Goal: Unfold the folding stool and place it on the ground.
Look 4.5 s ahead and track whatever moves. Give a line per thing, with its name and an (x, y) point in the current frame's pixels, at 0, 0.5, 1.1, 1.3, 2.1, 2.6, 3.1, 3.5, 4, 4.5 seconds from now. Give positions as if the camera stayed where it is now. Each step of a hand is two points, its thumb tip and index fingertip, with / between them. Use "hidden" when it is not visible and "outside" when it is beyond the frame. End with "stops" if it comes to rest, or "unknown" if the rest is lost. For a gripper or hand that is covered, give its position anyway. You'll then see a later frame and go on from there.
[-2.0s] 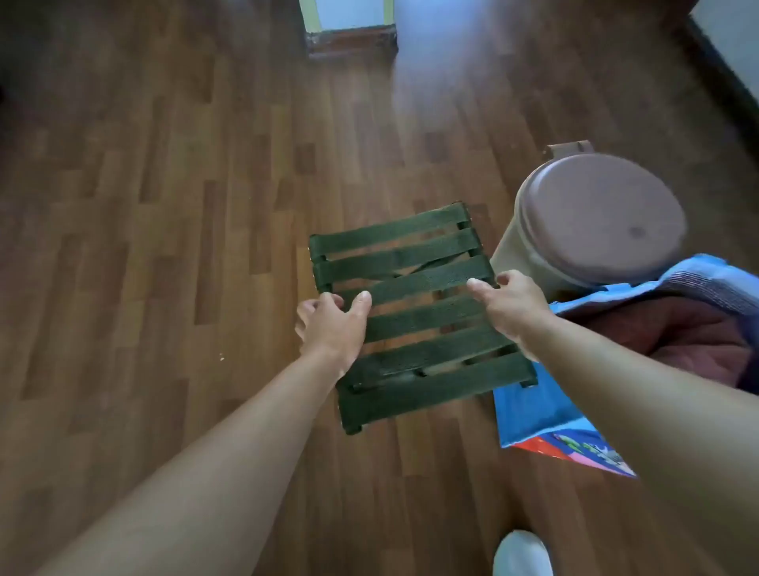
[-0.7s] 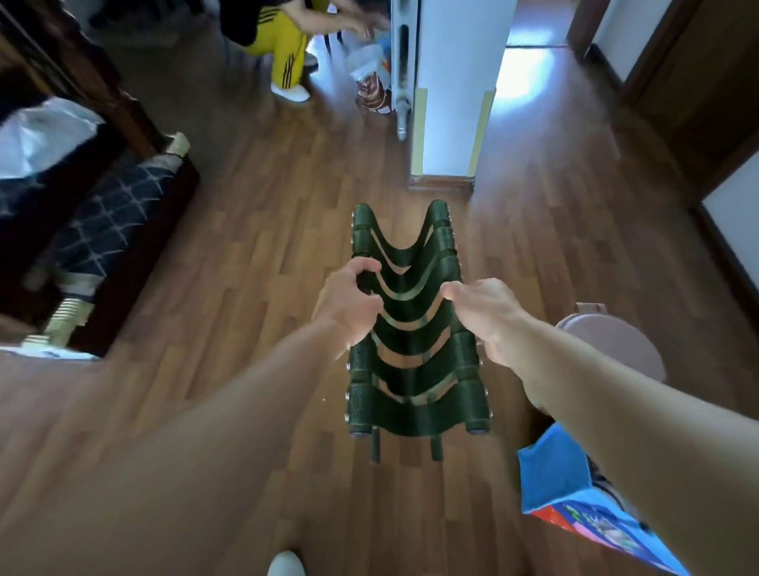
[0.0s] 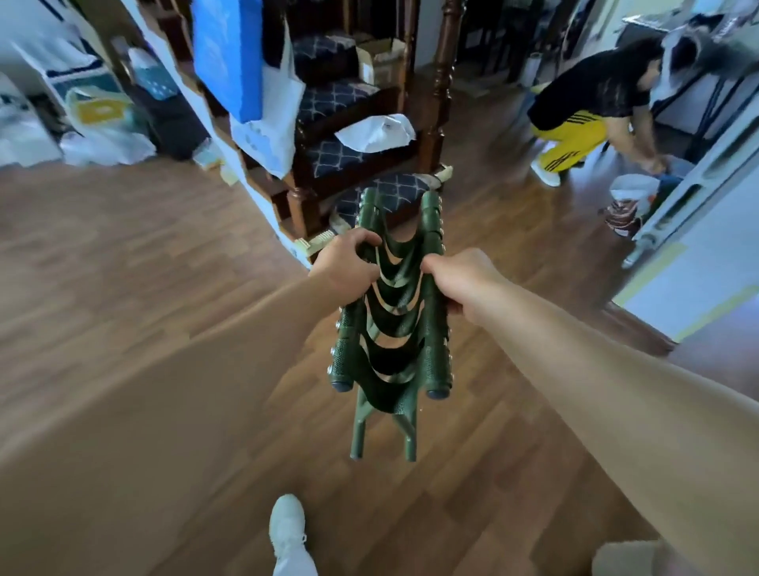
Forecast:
green folding stool: (393, 315) (148, 251) (48, 128) (42, 100) (53, 69) (89, 99) (123, 151) (136, 160) (142, 165) (125, 145)
left hand: (376, 268)/(385, 239) (122, 224)/(122, 203) (21, 123)/(15, 108) (17, 101)/(10, 88) (38, 72)/(36, 63) (75, 102)/(74, 94) (108, 152)/(107, 146) (117, 163)/(115, 157) (122, 168)/(120, 165) (101, 132)/(103, 131)
right hand: (420, 261)/(424, 274) (165, 196)/(177, 204) (59, 100)/(74, 108) (48, 77)/(62, 82) (65, 58)/(70, 57) (100, 91)/(103, 91) (136, 141)/(139, 145) (151, 148)/(156, 153) (161, 152)/(163, 154) (124, 121)/(125, 122)

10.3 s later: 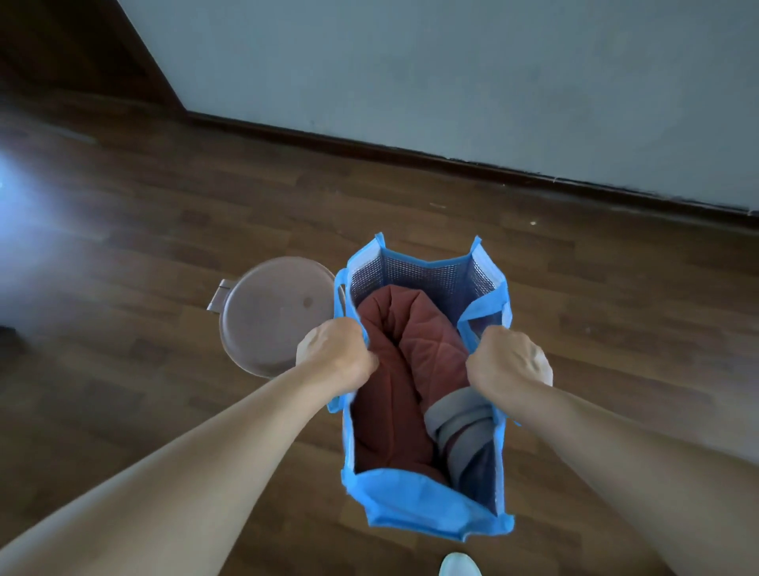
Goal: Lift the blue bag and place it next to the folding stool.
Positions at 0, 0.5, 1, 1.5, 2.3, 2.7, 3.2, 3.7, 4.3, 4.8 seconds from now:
blue bag with clothes: (422, 386) (374, 357) hidden hidden hidden hidden hidden hidden hidden hidden
left hand: (367, 349)/(353, 350) (48, 263)/outside unknown
right hand: (483, 351)/(487, 343) (500, 139)/(489, 143) unknown

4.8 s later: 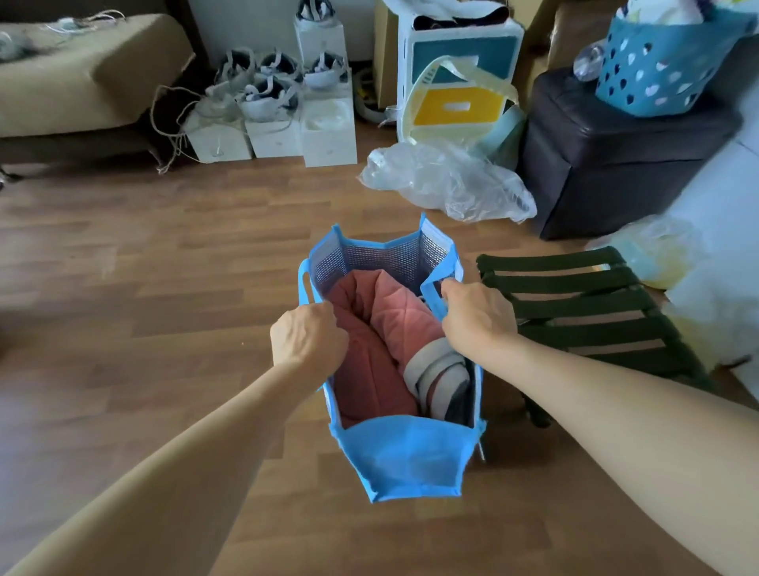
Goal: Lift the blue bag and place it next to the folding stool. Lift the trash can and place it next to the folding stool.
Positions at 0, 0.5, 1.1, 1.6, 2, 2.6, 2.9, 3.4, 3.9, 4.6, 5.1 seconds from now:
left hand: (332, 326)/(329, 328) (344, 335)/(341, 328) (329, 323)/(321, 313) (384, 306)/(388, 300) (484, 115)/(491, 133) unknown
right hand: (451, 302)/(449, 289) (447, 305)/(445, 292) (430, 315)/(422, 319) (419, 299)/(411, 295) (571, 131)/(568, 142) unknown

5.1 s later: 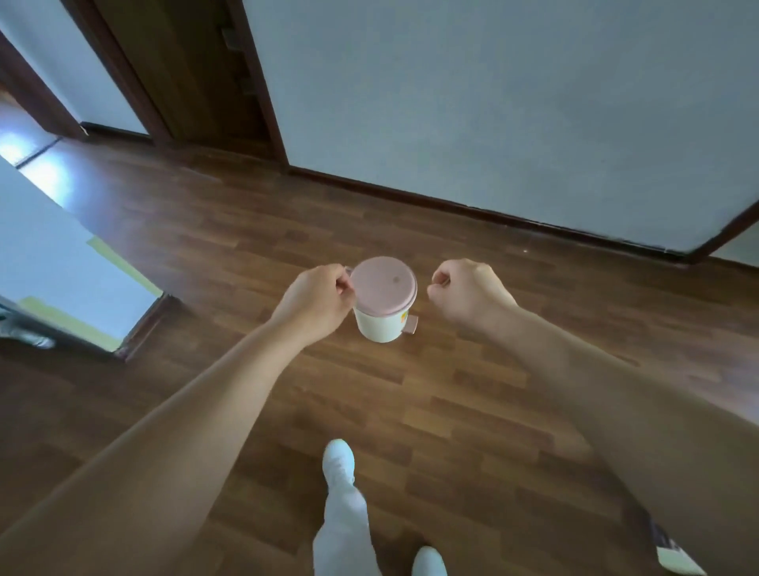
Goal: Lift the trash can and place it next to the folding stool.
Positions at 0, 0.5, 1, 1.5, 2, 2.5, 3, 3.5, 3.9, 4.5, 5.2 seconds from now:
trash can with pink lid: (383, 297) (383, 297) (383, 295) (385, 298) (399, 261) (432, 212) (504, 198) (620, 327) outside hidden hidden
left hand: (351, 282)/(354, 287) (357, 229)/(357, 233) (369, 284)/(351, 276) (374, 277)/(353, 268) (389, 228)/(365, 216) (417, 159)/(380, 139) (494, 120)/(450, 89) (648, 253)/(609, 180) outside unknown
right hand: (436, 281)/(432, 284) (393, 230)/(394, 234) (397, 275)/(412, 273) (397, 274)/(417, 274) (417, 226)/(442, 228) (460, 161)/(504, 167) (564, 132)/(629, 156) outside unknown

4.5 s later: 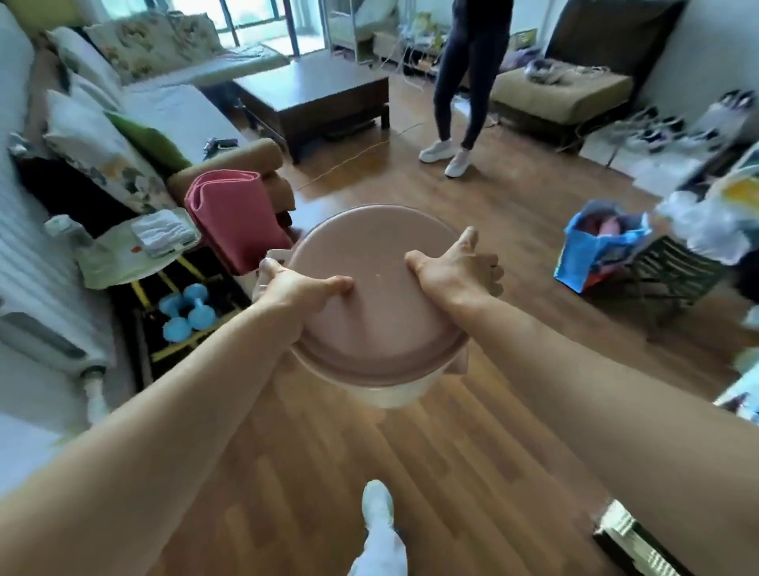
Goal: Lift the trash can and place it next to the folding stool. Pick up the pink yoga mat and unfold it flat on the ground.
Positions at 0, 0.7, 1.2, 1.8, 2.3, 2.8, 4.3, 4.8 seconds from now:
trash can with pink lid: (379, 303) (552, 168) (613, 148) (635, 179) (617, 261) (607, 287) (619, 234) (619, 234)
left hand: (352, 272)/(280, 264) (547, 144)/(504, 132) (611, 129)/(575, 124) (639, 160)/(608, 153) (614, 248)/(592, 237) (605, 276)/(585, 262) (620, 171)/(622, 172) (588, 64)/(590, 59)
right hand: (409, 250)/(462, 237) (593, 144)/(649, 148) (653, 131)/(703, 140) (669, 170)/(709, 182) (642, 255)/(671, 264) (630, 283)/(654, 292) (638, 177)/(633, 174) (608, 60)/(601, 56)

